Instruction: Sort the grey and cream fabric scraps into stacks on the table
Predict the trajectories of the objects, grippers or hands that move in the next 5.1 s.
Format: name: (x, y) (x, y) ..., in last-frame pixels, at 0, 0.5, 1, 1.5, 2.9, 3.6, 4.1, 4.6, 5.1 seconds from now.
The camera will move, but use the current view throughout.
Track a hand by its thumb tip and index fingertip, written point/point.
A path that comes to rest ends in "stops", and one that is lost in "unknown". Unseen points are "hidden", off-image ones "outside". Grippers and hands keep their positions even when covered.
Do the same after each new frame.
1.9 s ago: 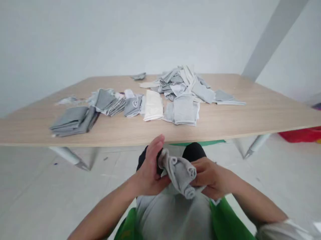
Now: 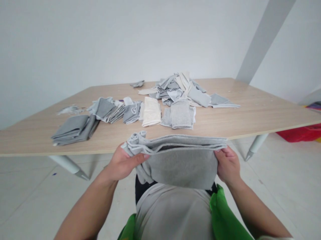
large folded grey fabric piece: (178, 160) (181, 162) (187, 164) (191, 159) (226, 127) (224, 130) (217, 123) (216, 119) (211, 119)
left hand: (151, 155)/(151, 144) (152, 145)/(150, 137) (158, 152)/(160, 145) (171, 139)/(173, 139) (226, 102)/(223, 101) (211, 126)/(213, 122) (207, 120)/(208, 116) (199, 120)/(204, 119) (184, 136)/(191, 135)
right hand: (214, 148)/(208, 143) (217, 143)/(212, 142) (214, 144)/(212, 150) (212, 160)/(206, 159) (241, 141)/(237, 141) (216, 140)/(213, 145) (213, 134)/(208, 141) (220, 116)/(220, 125) (198, 104)/(200, 101)

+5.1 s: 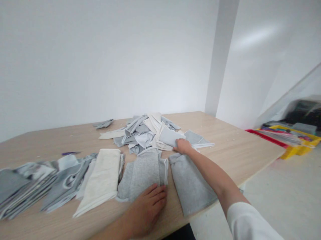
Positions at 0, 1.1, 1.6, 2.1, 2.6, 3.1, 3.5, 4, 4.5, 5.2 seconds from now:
light grey folded fabric scrap: (172, 138) (206, 123) (193, 171) (200, 180) stops
grey rectangular fabric scrap: (195, 138) (195, 138) (195, 138) (195, 138) (195, 138) (194, 138) (192, 138) (193, 138) (191, 113) (178, 164)
left hand: (158, 211)/(169, 204) (161, 211)/(168, 206) (162, 212)/(169, 206) (160, 212)/(169, 207) (156, 213)/(168, 208) (158, 212)/(167, 210) (157, 213)/(167, 210) (156, 212)/(167, 209) (157, 211)/(167, 208) (162, 167)/(157, 158)
right hand: (176, 147)/(177, 143) (209, 119)/(206, 120) (187, 176)/(198, 179) (191, 157)/(190, 160) (193, 148)/(193, 145) unknown

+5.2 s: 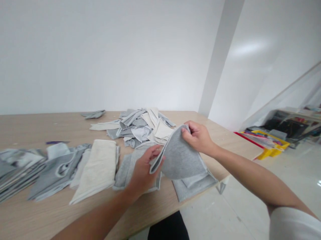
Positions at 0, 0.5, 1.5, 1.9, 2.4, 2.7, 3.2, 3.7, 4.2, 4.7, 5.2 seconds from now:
grey rectangular fabric scrap: (180, 155) (188, 152) (192, 159) (194, 159) (193, 160) (192, 159) (195, 156) (196, 160) (193, 169) (190, 164) (191, 163)
left hand: (163, 158)/(158, 150) (177, 142)/(177, 143) (181, 155)/(180, 155) (181, 153)/(181, 154) (179, 154)/(178, 153) (179, 153)/(178, 151) (183, 152)/(181, 151) (191, 167)/(189, 177) (197, 196)/(191, 202) (194, 202)/(188, 206) (182, 200)/(188, 186)
right hand: (183, 131)/(185, 135) (193, 128)/(194, 130) (195, 155)/(192, 154) (197, 153)/(195, 152) (200, 151)/(198, 154) (197, 157)/(197, 148) (199, 152)/(197, 144) (188, 147)/(184, 144) (181, 158)/(184, 159) (186, 175)/(179, 166) (192, 146)/(190, 144)

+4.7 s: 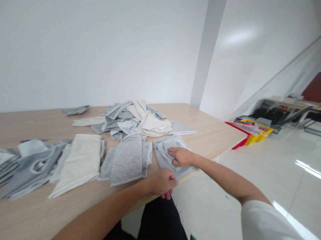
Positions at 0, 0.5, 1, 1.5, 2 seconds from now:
grey fabric scrap with curled edges: (181, 128) (181, 128) (175, 126) (194, 111) (115, 239)
left hand: (179, 185)/(173, 190) (168, 185)/(174, 172) (166, 188)/(173, 175) (165, 175)/(169, 164) outside/(157, 207)
right hand: (173, 163)/(167, 155) (180, 136)/(178, 134) (181, 130)/(183, 128) (211, 116)/(209, 113) (167, 202)/(167, 194)

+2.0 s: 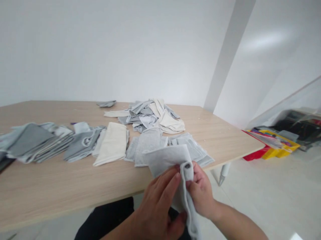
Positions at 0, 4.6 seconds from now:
grey fabric scrap with curled edges: (173, 168) outside
left hand: (179, 214)/(179, 179) outside
right hand: (186, 180)/(184, 175) (176, 225)/(169, 212)

